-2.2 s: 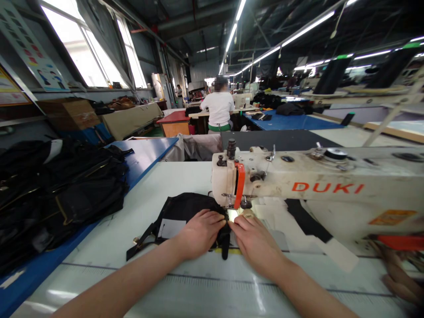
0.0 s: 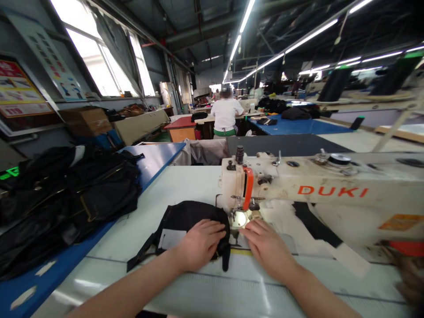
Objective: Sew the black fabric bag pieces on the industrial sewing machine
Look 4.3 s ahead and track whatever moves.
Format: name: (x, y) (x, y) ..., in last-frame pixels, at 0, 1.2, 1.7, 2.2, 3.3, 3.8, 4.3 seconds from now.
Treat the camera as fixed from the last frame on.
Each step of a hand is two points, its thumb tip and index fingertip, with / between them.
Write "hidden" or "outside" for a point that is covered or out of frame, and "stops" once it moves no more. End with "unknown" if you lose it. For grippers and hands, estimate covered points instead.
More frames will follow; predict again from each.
black zippered fabric pouch: (189, 228) outside outside hidden outside outside outside
left hand: (220, 239)/(230, 233) outside/(105, 311) unknown
right hand: (248, 236)/(239, 234) (180, 300)/(177, 288) outside unknown

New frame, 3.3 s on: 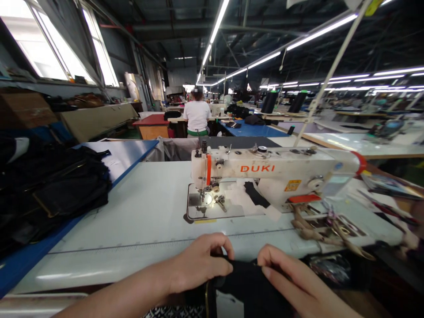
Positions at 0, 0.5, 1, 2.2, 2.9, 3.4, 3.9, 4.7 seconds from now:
black zippered fabric pouch: (242, 290) (222, 289) (204, 286) (160, 228) (166, 223) (171, 217) (174, 212) (176, 210)
left hand: (232, 271)/(233, 264) (215, 268)/(219, 262) (195, 259)/(201, 258) (190, 204)/(191, 207) (194, 201)/(196, 193) (197, 196)/(197, 194) unknown
right hand: (262, 266)/(264, 279) (225, 260)/(226, 275) (204, 261)/(206, 272) unknown

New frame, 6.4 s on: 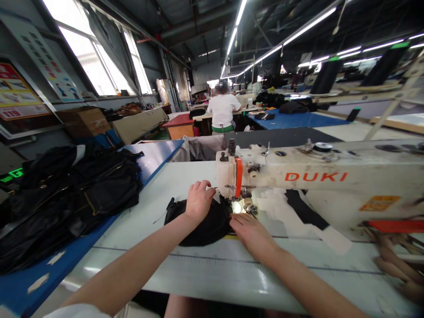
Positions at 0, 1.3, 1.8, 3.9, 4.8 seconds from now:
left hand: (212, 194)/(214, 194) (218, 203)/(220, 204) (224, 215)/(229, 214) (232, 215)/(229, 217) (228, 229)/(234, 220)
right hand: (235, 228)/(229, 227) (235, 226)/(227, 225) (235, 227)/(228, 227) (235, 237)/(227, 230) (233, 250)/(223, 241)

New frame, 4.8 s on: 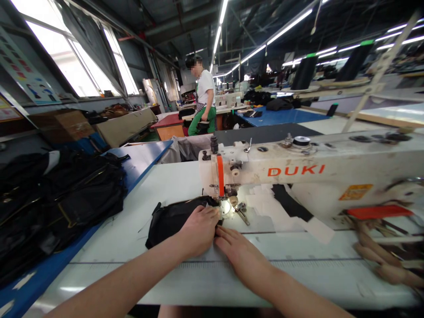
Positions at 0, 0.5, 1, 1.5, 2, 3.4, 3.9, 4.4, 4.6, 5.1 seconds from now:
black zippered fabric pouch: (180, 224) (180, 224) (180, 224) (181, 222) (182, 215) (166, 166) hidden hidden hidden hidden
black zippered fabric pouch: (89, 198) (89, 198) (89, 198) (89, 198) (89, 198) (89, 198) (89, 204) (156, 242) (174, 266) (180, 273)
left hand: (217, 229)/(222, 219) (218, 228)/(222, 216) (217, 227)/(222, 215) (215, 227)/(220, 220) (216, 215)/(220, 209) (174, 176)/(173, 162) (86, 210)/(93, 205) (130, 283)/(147, 262) outside/(153, 305) (175, 234)/(177, 225)
right hand: (222, 251)/(211, 242) (227, 220)/(222, 221) (226, 219)/(221, 219) (225, 224)/(220, 224) (227, 220)/(222, 221) unknown

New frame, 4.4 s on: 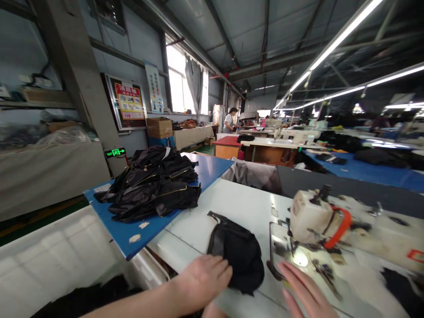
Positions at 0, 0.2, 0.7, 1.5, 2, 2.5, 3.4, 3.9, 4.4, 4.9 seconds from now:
black zippered fabric pouch: (235, 252) (253, 287) (250, 298) outside outside outside (235, 257) (232, 243) (239, 243) (241, 237)
left hand: (224, 276)/(234, 266) outside/(245, 311) (254, 256)/(251, 247) outside/(270, 282) (256, 309)/(253, 264) (250, 290)/(258, 268) (230, 236)/(249, 236) (259, 273)/(265, 268) (277, 285)/(281, 284) (277, 269)/(282, 269)

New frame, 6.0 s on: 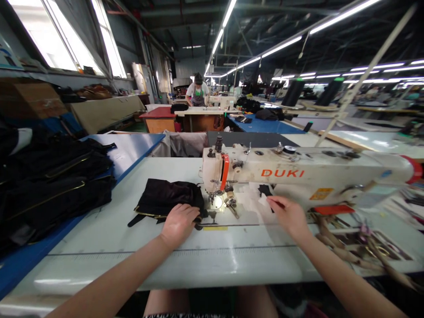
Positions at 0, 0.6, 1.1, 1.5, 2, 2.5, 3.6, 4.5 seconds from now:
black zippered fabric pouch: (171, 200) (167, 198) (167, 198) (174, 199) (177, 198) stops
small white label: (266, 203) (203, 217) (209, 217) (207, 219) hidden hidden hidden hidden
left hand: (191, 217)/(200, 215) (188, 212)/(195, 207) (188, 211)/(195, 208) (195, 214)/(202, 210) (201, 218)/(204, 216) (203, 218)/(205, 216) (202, 222)/(208, 218) (201, 221)/(207, 218)
right hand: (269, 200)/(266, 201) (209, 218)/(206, 223) (225, 225)/(218, 219) (216, 227)/(210, 223) (217, 223)/(212, 221) stops

